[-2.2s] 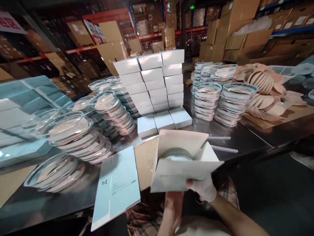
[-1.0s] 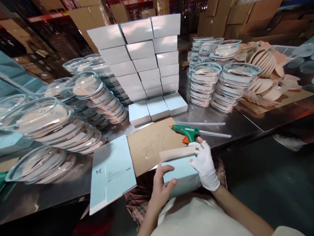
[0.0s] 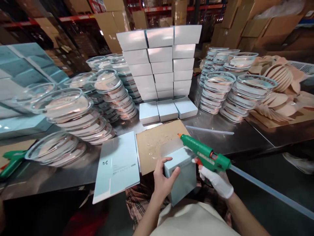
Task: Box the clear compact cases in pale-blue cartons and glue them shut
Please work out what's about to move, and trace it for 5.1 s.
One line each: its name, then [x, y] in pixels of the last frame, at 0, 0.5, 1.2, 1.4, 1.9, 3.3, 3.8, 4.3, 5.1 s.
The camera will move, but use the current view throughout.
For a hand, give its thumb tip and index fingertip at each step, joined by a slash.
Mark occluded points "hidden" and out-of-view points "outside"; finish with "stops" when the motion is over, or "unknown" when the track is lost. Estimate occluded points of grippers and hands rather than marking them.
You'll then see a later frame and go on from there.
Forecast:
pale-blue carton: [181, 174] [180, 177] [174, 175] [180, 178] [178, 182] [148, 107] stops
green hot glue gun: [205, 154] [194, 167] [196, 139] stops
pale-blue carton: [118, 165] [118, 165] [118, 165] [118, 165] [118, 165] [118, 165] [118, 165] [107, 168] [171, 199]
left hand: [176, 166]/[170, 160] [177, 169]/[171, 161] [163, 170]/[158, 164] [171, 173]/[167, 166] [166, 167]/[165, 167] [143, 102]/[143, 106] [132, 112]/[128, 111] [99, 167]/[81, 169] [169, 221]/[168, 182]
right hand: [197, 165]/[196, 163] [190, 176]/[195, 175] [197, 141]/[198, 148] [187, 151]/[186, 146] [184, 171]/[179, 164] [187, 113]/[184, 108] [190, 122]/[189, 113] [183, 160]/[177, 153] [192, 189]/[187, 202]

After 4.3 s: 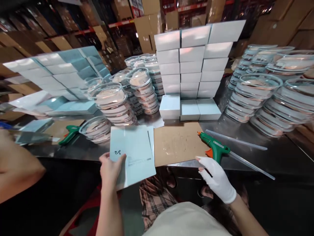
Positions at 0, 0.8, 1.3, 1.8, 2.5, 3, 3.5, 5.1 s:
green hot glue gun: [215, 147] [215, 147] [215, 147] [215, 147] [226, 145] [213, 184] [226, 171] [215, 150]
pale-blue carton: [132, 155] [182, 201] [196, 181] [195, 183] [189, 184] [197, 187] [192, 183] [181, 174]
left hand: [125, 152]/[112, 151] [178, 222]/[181, 184] [189, 202]/[184, 176] [187, 199]/[177, 183] [183, 175]/[177, 167] [194, 175]/[188, 167] [186, 175]/[180, 167] [159, 157]/[154, 156]
right hand: [201, 166]/[196, 157] [208, 199]/[199, 210] [219, 193]/[216, 167] [212, 176]/[218, 165] [228, 158]/[227, 158] [205, 192]/[207, 190] [217, 182]/[219, 182] unknown

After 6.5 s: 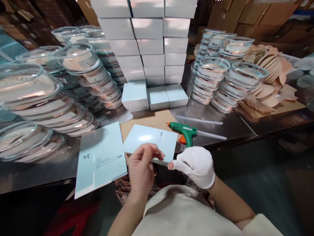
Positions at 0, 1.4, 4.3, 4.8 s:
pale-blue carton: [150, 142] [150, 142] [163, 142] [164, 149]
clear compact case: [214, 66] [214, 66] [210, 113] [197, 120]
left hand: [151, 146]/[158, 156] [166, 165]/[174, 165] [169, 156]/[148, 140] [164, 158]/[151, 139]
right hand: [168, 163]/[180, 166] [162, 170]/[173, 170] [211, 130]/[256, 104] unknown

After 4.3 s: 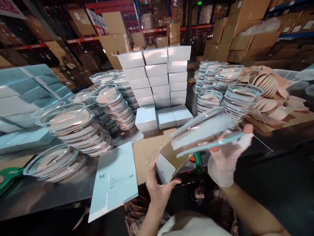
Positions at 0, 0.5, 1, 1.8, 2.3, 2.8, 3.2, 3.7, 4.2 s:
green hot glue gun: [198, 161] [198, 161] [198, 161] [198, 161] [192, 152] [196, 146] [195, 154] [194, 164] [189, 146]
pale-blue carton: [171, 161] [171, 168] [174, 174] [167, 166] [168, 168] [167, 188] [170, 187] [170, 184] [170, 184]
clear compact case: [206, 133] [198, 139] [190, 144] hidden hidden hidden hidden hidden hidden
left hand: [177, 175]/[157, 159] [172, 177]/[160, 158] [183, 193]/[162, 162] [157, 182]/[154, 173] [169, 193]/[158, 175] [158, 180]/[154, 176] [168, 175]/[163, 169] [166, 178]/[161, 173] [160, 177]/[156, 172]

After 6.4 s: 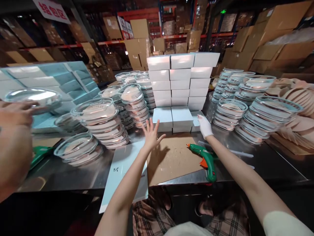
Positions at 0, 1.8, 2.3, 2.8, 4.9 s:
pale-blue carton: [123, 172] [176, 222] [173, 199] [192, 198] [192, 202]
left hand: [165, 135]/[157, 123] outside/[171, 193] [164, 218]/[163, 194] unknown
right hand: [197, 116]/[195, 116] [206, 216]/[193, 234] [207, 227]/[204, 185] [207, 197]/[203, 180] unknown

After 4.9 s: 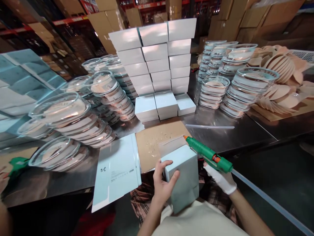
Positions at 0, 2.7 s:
pale-blue carton: [182, 177] [152, 159]
clear compact case: [216, 83] [214, 97]
left hand: [175, 171]/[170, 165] [136, 177]/[136, 168]

